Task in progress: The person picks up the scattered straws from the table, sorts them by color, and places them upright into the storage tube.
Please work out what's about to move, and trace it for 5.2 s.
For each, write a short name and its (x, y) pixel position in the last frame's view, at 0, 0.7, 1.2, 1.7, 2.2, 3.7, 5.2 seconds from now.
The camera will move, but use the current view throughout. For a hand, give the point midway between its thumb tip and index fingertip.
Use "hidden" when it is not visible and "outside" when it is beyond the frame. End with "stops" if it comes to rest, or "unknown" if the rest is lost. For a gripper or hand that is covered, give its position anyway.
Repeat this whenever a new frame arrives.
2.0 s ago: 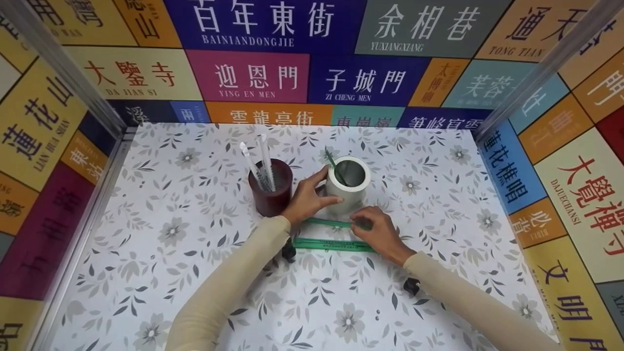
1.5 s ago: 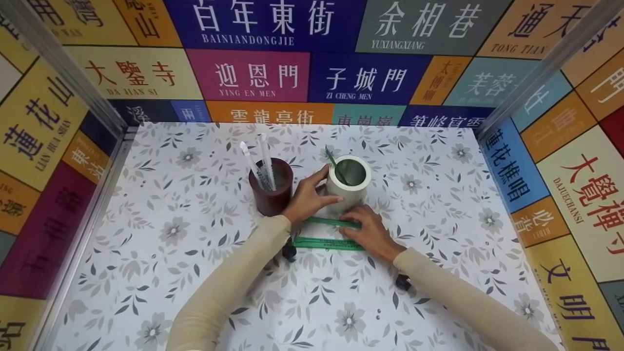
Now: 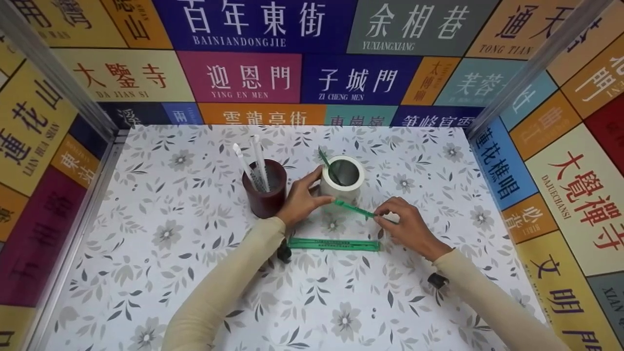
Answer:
green wrapped straw: (369, 214) (391, 181) (382, 165) (372, 148) (367, 138) (329, 166) (329, 166)
right hand: (379, 213) (397, 179) (388, 163) (377, 148) (371, 139) (369, 190) (342, 244)

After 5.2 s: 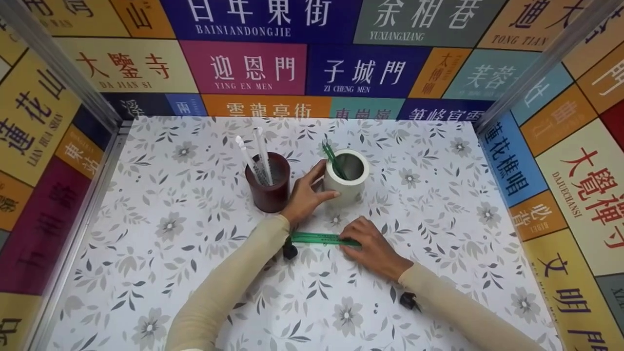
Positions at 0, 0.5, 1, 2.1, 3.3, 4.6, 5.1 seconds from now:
green wrapped straw: (335, 242) (336, 245) (341, 248) (360, 187) (351, 140) (333, 161) hidden
right hand: (345, 238) (346, 241) (358, 239) (371, 187) (356, 143) (361, 198) (349, 223)

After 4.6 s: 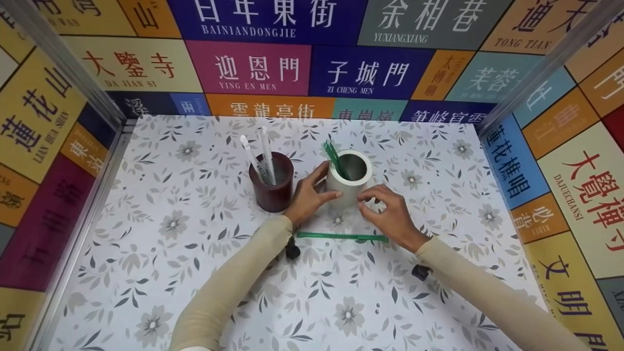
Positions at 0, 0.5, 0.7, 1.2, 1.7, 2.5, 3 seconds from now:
green wrapped straw: (342, 236) (342, 236) (341, 235) (341, 236) (343, 237) (361, 220) (369, 185)
right hand: (364, 198) (351, 223) (349, 228) (347, 233) (352, 233) (375, 217) (383, 190)

